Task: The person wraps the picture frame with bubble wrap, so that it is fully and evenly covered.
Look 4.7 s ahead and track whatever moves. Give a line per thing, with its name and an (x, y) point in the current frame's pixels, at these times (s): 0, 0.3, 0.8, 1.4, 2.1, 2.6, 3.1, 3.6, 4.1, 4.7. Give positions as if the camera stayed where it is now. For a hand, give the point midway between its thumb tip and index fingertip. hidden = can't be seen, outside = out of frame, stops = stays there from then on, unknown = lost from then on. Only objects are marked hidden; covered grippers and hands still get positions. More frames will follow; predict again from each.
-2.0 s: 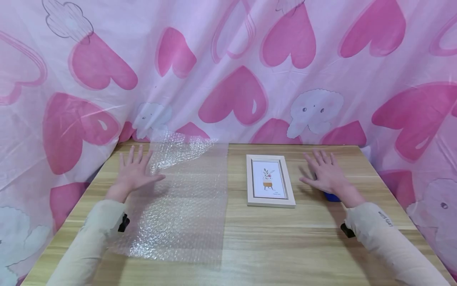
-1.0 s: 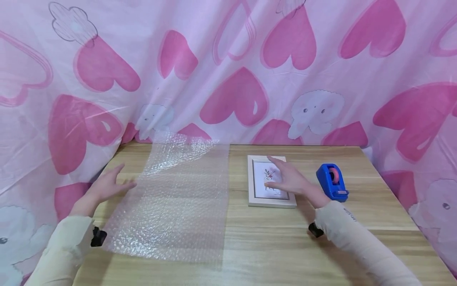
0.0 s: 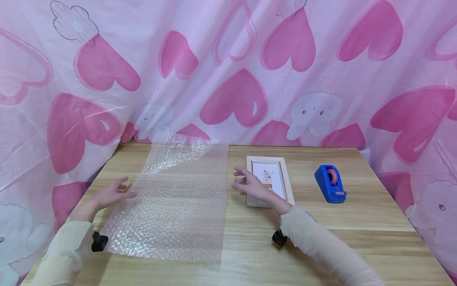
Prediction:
clear bubble wrap sheet: (178, 199) (178, 199) (178, 199) (185, 197) (186, 198) (188, 194) (184, 192) stops
left hand: (130, 187) (132, 190) (133, 192) (144, 181) (133, 193) (140, 184) (133, 182) (134, 173) (179, 166) (246, 187)
right hand: (234, 177) (228, 179) (225, 180) (232, 189) (238, 177) (241, 186) (235, 187) (240, 184) (261, 177) (290, 174)

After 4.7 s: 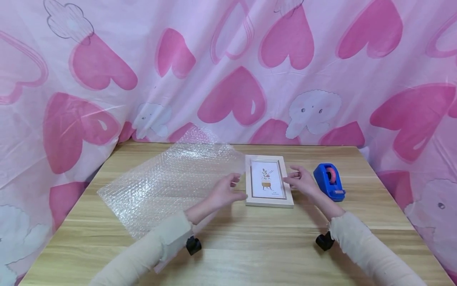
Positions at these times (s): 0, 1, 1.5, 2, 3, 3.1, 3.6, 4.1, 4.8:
light wooden picture frame: (268, 180) (268, 180) (268, 180) (270, 180) (285, 176) (285, 175) (278, 163) (257, 158) (224, 161)
left hand: (245, 187) (255, 194) (257, 195) (259, 195) (266, 191) (266, 189) (258, 177) (234, 171) (201, 173)
right hand: (289, 173) (281, 181) (283, 181) (288, 179) (307, 177) (307, 176) (299, 164) (278, 159) (248, 162)

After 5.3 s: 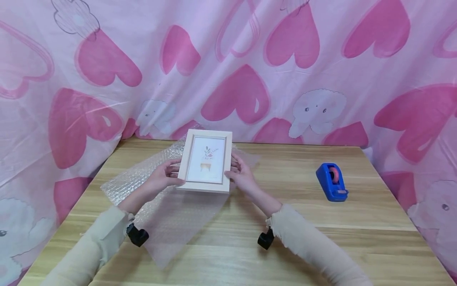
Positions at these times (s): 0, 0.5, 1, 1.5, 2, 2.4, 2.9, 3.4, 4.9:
light wooden picture frame: (206, 160) (195, 165) (190, 172) (189, 178) stops
left hand: (183, 171) (172, 174) (167, 179) (168, 186) stops
right hand: (229, 163) (216, 168) (210, 177) (208, 182) (208, 182) (205, 185) (203, 186) (202, 187) (199, 193)

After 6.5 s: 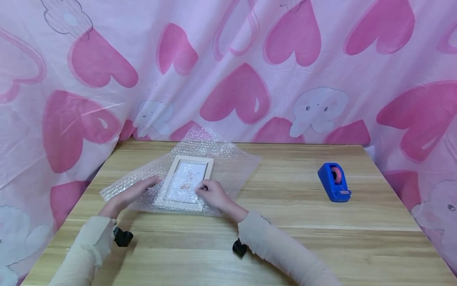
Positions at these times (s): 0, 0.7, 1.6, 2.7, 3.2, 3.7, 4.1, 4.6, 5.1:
clear bubble wrap sheet: (184, 181) (185, 180) (185, 180) (186, 179) (186, 179) (189, 179) (200, 175) stops
left hand: (159, 181) (166, 191) (176, 190) (105, 193) (116, 200) (136, 183) (173, 188) (183, 192) (189, 194)
right hand: (196, 194) (196, 190) (189, 190) stops

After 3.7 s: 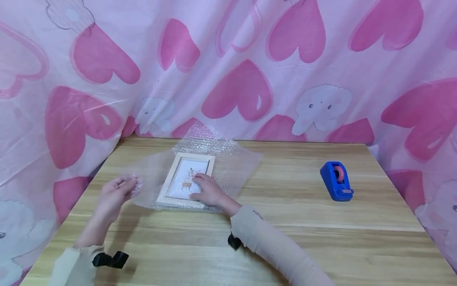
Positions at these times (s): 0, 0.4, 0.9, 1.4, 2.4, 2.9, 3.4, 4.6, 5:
clear bubble wrap sheet: (191, 176) (202, 173) stops
left hand: (137, 181) (174, 186) (184, 190) (190, 191) (166, 176) (173, 181) (174, 186) (183, 193) (183, 194)

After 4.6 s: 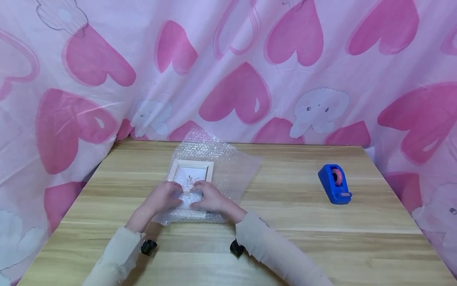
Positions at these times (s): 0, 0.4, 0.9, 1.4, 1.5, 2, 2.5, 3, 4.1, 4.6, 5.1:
clear bubble wrap sheet: (201, 180) (200, 179) (200, 179) (200, 179) (200, 179) (201, 179) (201, 179) (200, 181) (200, 190) stops
right hand: (189, 200) (189, 200) (193, 186) (214, 151) (218, 147) (226, 143) (215, 140) (196, 140) (191, 180) (192, 185) (191, 186)

